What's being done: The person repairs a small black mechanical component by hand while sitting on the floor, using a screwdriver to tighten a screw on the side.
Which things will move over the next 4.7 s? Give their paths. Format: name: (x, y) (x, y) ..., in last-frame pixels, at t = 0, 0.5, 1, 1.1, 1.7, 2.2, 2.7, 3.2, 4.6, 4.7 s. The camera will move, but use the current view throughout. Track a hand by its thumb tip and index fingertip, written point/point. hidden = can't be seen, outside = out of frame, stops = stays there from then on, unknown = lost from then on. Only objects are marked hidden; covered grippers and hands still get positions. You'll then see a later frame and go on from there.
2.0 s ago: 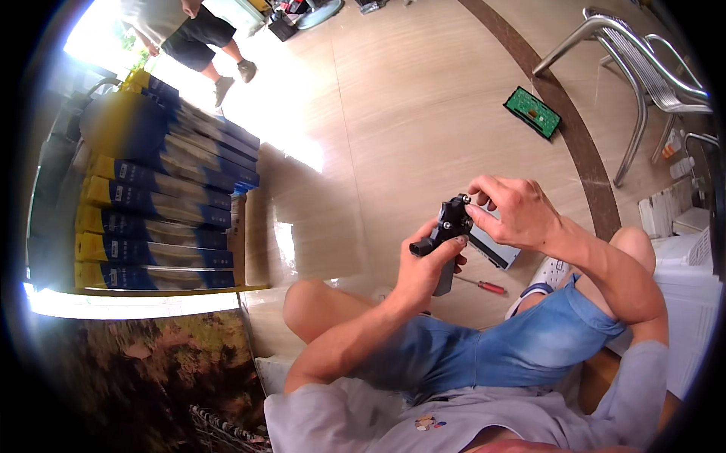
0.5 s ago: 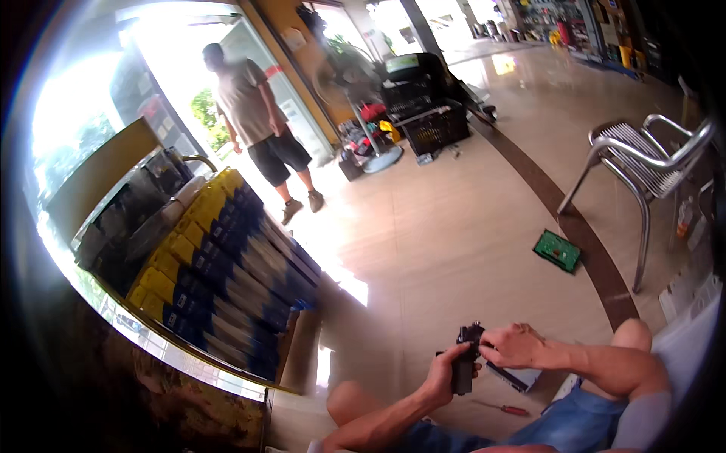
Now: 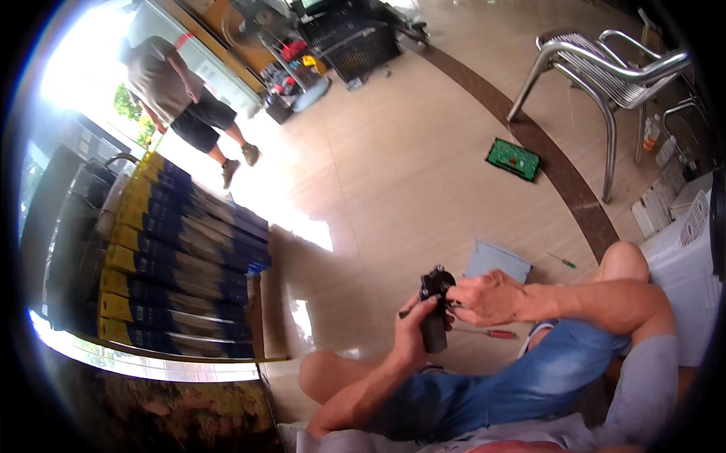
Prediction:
black and gray motor assembly: (433, 307) (432, 298) (438, 302) (437, 302) (437, 295) (440, 294) (437, 295) (441, 306) stops
left hand: (431, 300)/(439, 291) (433, 291)/(440, 286) (437, 292)/(446, 288) (437, 291)/(444, 287) (438, 288)/(444, 279) (441, 283)/(449, 276) (441, 286)/(446, 278) (456, 303)/(454, 285) stops
right hand: (455, 313)/(457, 302) (452, 299)/(461, 292) (460, 301)/(460, 295) (460, 301)/(460, 296) (456, 295)/(464, 288) (460, 292)/(465, 285) (460, 285)/(460, 277) stops

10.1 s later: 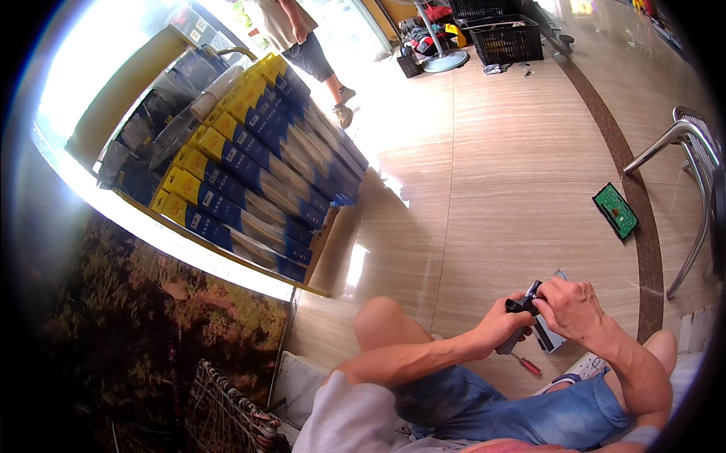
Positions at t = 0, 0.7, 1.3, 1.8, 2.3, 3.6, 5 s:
black and gray motor assembly: (520, 315) (520, 314) (517, 316) (521, 314) (521, 314) (520, 306) (526, 333)
right hand: (536, 303)/(545, 296) (537, 303)/(546, 298) (537, 301)/(543, 297) (540, 303)/(545, 298) (541, 304)/(545, 296) (536, 293)/(542, 288) (550, 305)/(558, 305)

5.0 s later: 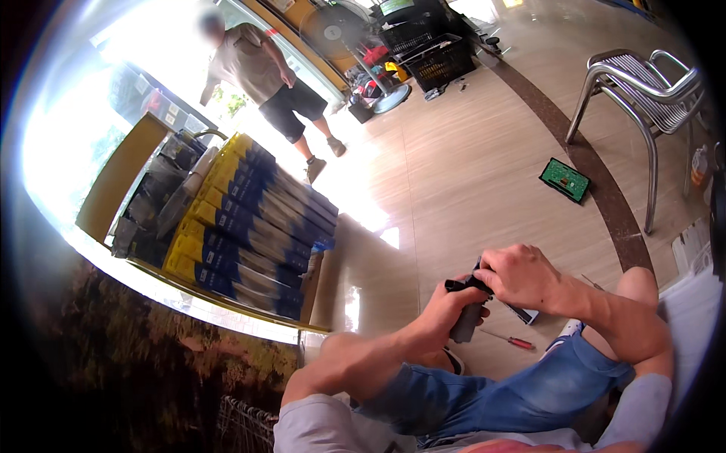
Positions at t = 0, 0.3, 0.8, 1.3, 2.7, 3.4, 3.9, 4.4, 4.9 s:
black and gray motor assembly: (471, 301) (481, 301) (478, 308) (481, 308) (479, 310) (479, 309) (475, 312) (481, 312) (483, 312)
left hand: (485, 291)/(489, 285) (493, 297)/(498, 290) (492, 307)/(498, 300) (494, 310)/(502, 305) (492, 307)/(496, 300) (492, 307)/(495, 300) (491, 309)/(496, 301) (493, 307)/(500, 300) (495, 307)/(502, 299)
right hand: (482, 272)/(492, 270) (496, 283)/(504, 279) (491, 295)/(498, 289) (499, 292)/(506, 290) (494, 293)/(503, 284) stops

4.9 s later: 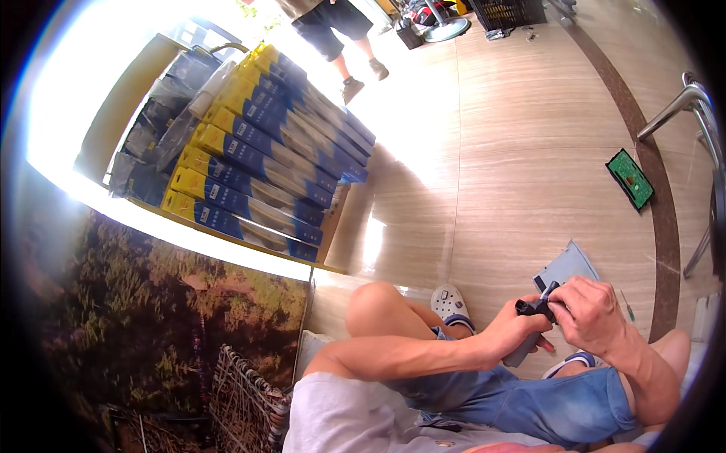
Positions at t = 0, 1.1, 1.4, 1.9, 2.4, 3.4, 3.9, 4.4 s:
left hand: (547, 319)/(553, 308) (541, 329)/(546, 318) (541, 331)/(544, 325) (542, 325)/(545, 319) (541, 319)/(546, 313) stops

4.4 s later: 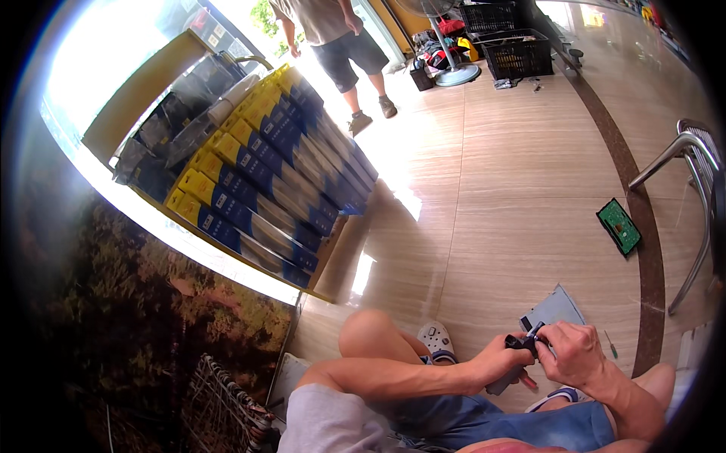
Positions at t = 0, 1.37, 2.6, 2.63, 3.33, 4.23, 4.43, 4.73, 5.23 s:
black and gray motor assembly: (518, 354) (518, 354) (498, 354) (499, 354) (522, 345) (519, 340) stops
left hand: (532, 355)/(535, 347) (530, 355)/(534, 348) (514, 353)/(516, 345) (515, 352)/(517, 344) (537, 344)/(541, 341) (535, 338)/(540, 337) (532, 340)/(537, 338) stops
right hand: (539, 343)/(546, 339) (539, 343)/(545, 339) (521, 335)/(527, 329) (523, 336)/(529, 329) (541, 333)/(551, 332) (538, 329)/(546, 323) (538, 324)/(547, 323) (535, 327)/(542, 326) (533, 331)/(538, 324)

